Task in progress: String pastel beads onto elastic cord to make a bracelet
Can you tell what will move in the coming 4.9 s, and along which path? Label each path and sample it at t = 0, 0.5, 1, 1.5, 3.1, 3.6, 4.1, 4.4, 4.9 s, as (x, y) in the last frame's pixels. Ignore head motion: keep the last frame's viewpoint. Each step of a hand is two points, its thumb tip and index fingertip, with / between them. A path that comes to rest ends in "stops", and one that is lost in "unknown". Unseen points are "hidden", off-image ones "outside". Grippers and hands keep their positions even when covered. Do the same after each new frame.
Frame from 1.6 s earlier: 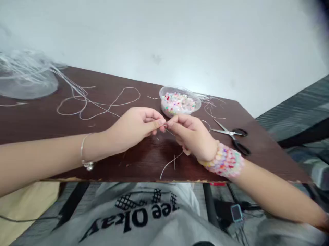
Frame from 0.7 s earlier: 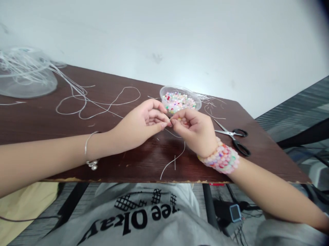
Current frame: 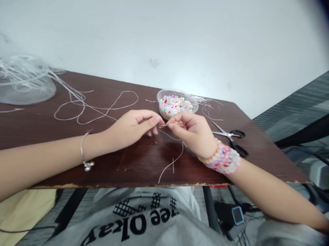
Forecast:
orange and pastel bead bracelet on elastic cord: (178, 124) (162, 134) (163, 135) (166, 142) hidden (146, 141) stops
bunch of colorful bead bracelets: (222, 158) (218, 149) (217, 149) (255, 164) hidden (182, 116) (147, 113) (135, 103) (134, 103)
left hand: (163, 122)/(164, 126) (153, 121)/(154, 121) (154, 127)/(155, 127) (160, 142)/(154, 142) (200, 177)/(215, 180) (182, 125)/(170, 122) (133, 116)/(129, 107) (129, 97)/(124, 92) (138, 96)/(136, 96)
right hand: (169, 126)/(169, 128) (167, 133)/(164, 126) (168, 136)/(164, 132) (182, 128)/(194, 137) (161, 126)/(155, 135) unknown

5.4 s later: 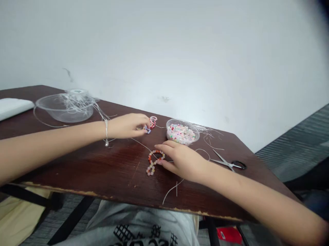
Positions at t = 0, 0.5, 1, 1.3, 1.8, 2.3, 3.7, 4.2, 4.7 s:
orange and pastel bead bracelet on elastic cord: (155, 161) (156, 161) (166, 137) (157, 148) (183, 162) (175, 162) (184, 139) (178, 142) hidden
left hand: (147, 132)/(151, 131) (158, 144)/(159, 143) (196, 120)/(188, 128) (180, 139)/(177, 146) (190, 169)/(190, 172) (189, 144)/(179, 155) (186, 132)/(195, 142) (184, 145)/(187, 148) unknown
right hand: (161, 160)/(156, 149) (164, 155)/(163, 151) (195, 119)/(192, 122) (184, 138)/(181, 141) (195, 161)/(196, 164) (197, 141)/(202, 147) (184, 133)/(198, 136) (181, 160)/(183, 160) (196, 196)/(191, 187)

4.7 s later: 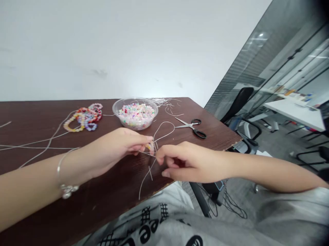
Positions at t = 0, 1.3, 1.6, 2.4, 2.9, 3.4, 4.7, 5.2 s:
orange and pastel bead bracelet on elastic cord: hidden (156, 166) (150, 158) (142, 158) (157, 160) (150, 140) (143, 139) (153, 142)
right hand: (165, 178)/(159, 170) (150, 143)/(152, 153) (146, 135)/(142, 138) (156, 134)/(149, 116) (145, 145)/(144, 138) (146, 140)/(146, 143) (152, 147)/(147, 144) (153, 149)/(158, 161)

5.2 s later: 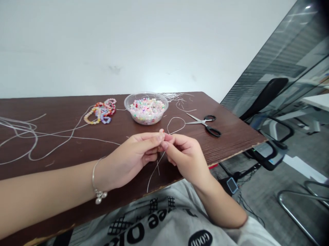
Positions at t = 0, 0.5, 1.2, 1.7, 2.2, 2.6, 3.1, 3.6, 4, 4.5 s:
orange and pastel bead bracelet on elastic cord: (161, 137) (163, 152) (171, 158) (171, 158) (167, 154) (174, 155) (153, 134) (150, 139) (158, 142) (142, 132)
left hand: (165, 137)/(169, 143) (163, 143)/(152, 150) (165, 146)/(155, 156) (163, 157)/(161, 161) (171, 150)/(173, 150) (165, 151)/(164, 154) (154, 136)/(164, 146) (151, 134)/(154, 144) (152, 135)/(159, 141) (143, 129)/(147, 132)
right hand: (161, 144)/(166, 156) (166, 147)/(175, 154) (173, 134)/(172, 136) (173, 181)/(172, 177) (174, 148)/(171, 152) (175, 154)/(179, 156) (154, 133)/(159, 138) (158, 156)/(157, 160) (155, 131)/(155, 135) (149, 140)/(149, 146)

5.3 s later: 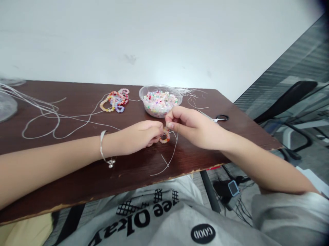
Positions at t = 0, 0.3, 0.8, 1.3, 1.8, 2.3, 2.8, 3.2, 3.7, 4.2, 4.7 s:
orange and pastel bead bracelet on elastic cord: (164, 137) (168, 140) (164, 145) (171, 149) (168, 133) (171, 131) (175, 133) (169, 132) (161, 121) (159, 120) (159, 132)
left hand: (167, 131)/(161, 139) (168, 139)/(158, 149) (166, 140)/(157, 152) (162, 134)/(159, 144) (160, 130)/(159, 139) (158, 129)/(157, 137) (164, 130)/(164, 142) (167, 128)/(165, 135) (162, 120)/(155, 131) (163, 117)/(155, 130) (159, 130)/(153, 134)
right hand: (170, 126)/(171, 131) (169, 130)/(167, 134) (169, 132)/(168, 136) (162, 137)/(166, 134) (170, 137)/(171, 135) (167, 130)/(162, 131) (170, 134)/(167, 136) (172, 127)/(171, 119) (163, 131)/(157, 132) (156, 125)/(159, 129) (165, 153)/(167, 158)

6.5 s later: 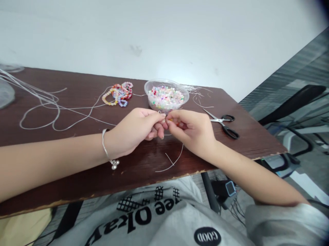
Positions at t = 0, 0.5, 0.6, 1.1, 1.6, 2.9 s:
orange and pastel bead bracelet on elastic cord: (171, 122) (176, 124) (177, 124) (174, 121) (181, 118) (185, 119)
left hand: (166, 117)/(166, 129) (166, 121)/(165, 133) (166, 121)/(166, 133) (169, 117)/(167, 129) (172, 120)/(172, 128) (161, 120)/(166, 125)
right hand: (169, 124)/(166, 124) (169, 126)/(170, 128) (169, 126)/(170, 128) (172, 123)/(165, 122) stops

